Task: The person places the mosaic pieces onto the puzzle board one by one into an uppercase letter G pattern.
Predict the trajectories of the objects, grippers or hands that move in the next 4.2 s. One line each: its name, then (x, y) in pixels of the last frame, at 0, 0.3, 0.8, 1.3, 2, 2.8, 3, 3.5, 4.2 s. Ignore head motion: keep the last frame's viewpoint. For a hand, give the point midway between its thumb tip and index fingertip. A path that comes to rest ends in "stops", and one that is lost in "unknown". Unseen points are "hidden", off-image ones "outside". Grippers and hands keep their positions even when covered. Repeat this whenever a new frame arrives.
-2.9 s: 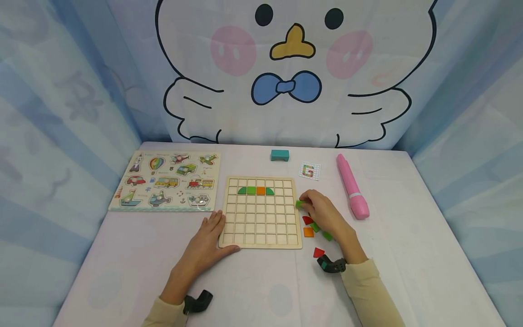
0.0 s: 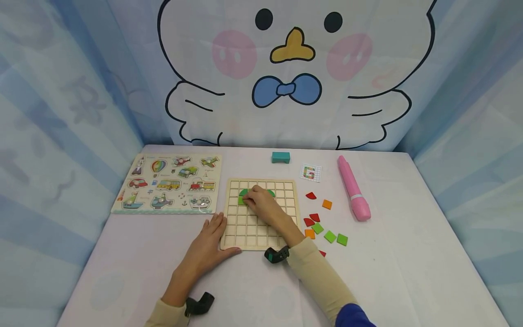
right hand: (245, 200) (245, 199) (252, 196) (262, 194) (281, 195) (307, 197) (313, 199) (324, 201) (326, 200)

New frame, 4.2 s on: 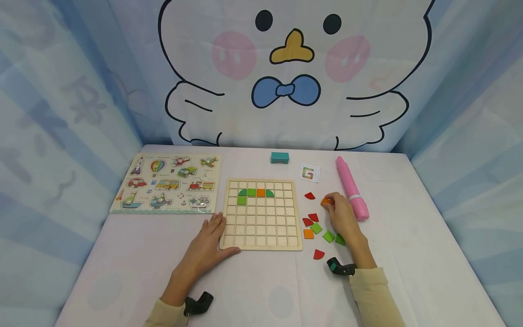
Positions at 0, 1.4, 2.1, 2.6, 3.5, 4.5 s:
orange square tile: (325, 202) (278, 197) (254, 201) (243, 208) stops
right hand: (325, 200) (282, 196) (257, 200) (246, 206) (244, 208) (265, 202)

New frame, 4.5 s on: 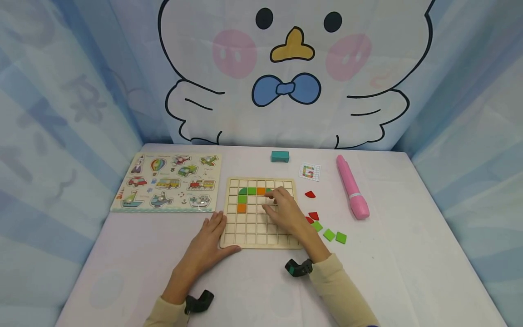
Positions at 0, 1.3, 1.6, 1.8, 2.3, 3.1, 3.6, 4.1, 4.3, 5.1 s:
light green square tile: (317, 226) hidden hidden hidden (318, 225) (314, 218) (290, 211) (267, 214) (259, 215) (242, 217)
right hand: (266, 200) (306, 209) (311, 214) (315, 218) (319, 225) (313, 219) (293, 211) (268, 214) (262, 215) (245, 216)

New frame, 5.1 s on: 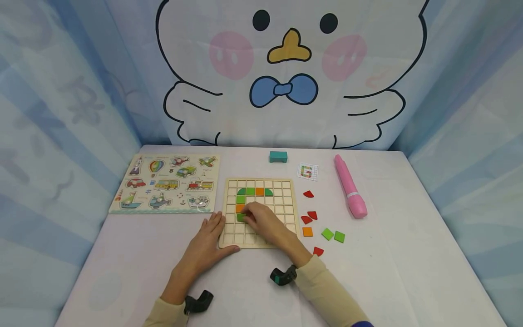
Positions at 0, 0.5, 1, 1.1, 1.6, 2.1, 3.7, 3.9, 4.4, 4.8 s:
red quarter-circle tile: (312, 214) (312, 214) (312, 214) (312, 214) (312, 214) hidden (312, 215) (312, 214) (304, 209) (284, 212)
right hand: (243, 216) (242, 217) (247, 214) (250, 212) (272, 208) (291, 208) (313, 215) (313, 215) (304, 211) (285, 213)

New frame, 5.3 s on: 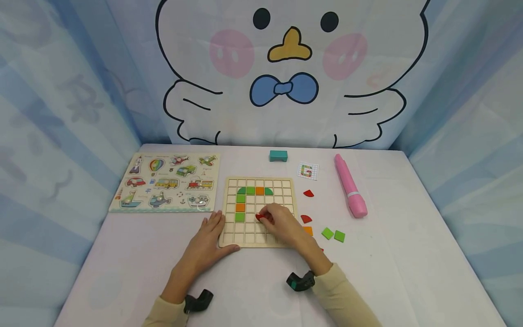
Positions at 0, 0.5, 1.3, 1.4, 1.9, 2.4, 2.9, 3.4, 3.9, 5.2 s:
red quarter-circle tile: (260, 216) (245, 223) (240, 227) stops
right hand: (262, 218) (247, 223) (242, 226) (242, 226) (246, 223) (258, 218) (274, 214) (291, 214) (308, 218) (324, 230)

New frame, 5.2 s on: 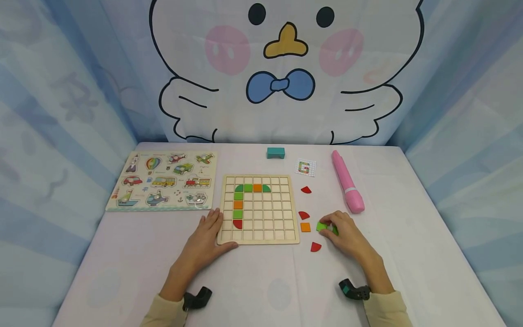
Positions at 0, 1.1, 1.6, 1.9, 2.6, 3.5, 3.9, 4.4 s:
light green square tile: (322, 227) (298, 216) (280, 217) (269, 217) (250, 223) stops
right hand: (321, 226) (299, 216) (282, 216) (272, 217) (253, 221) (249, 223) (252, 220) (266, 216)

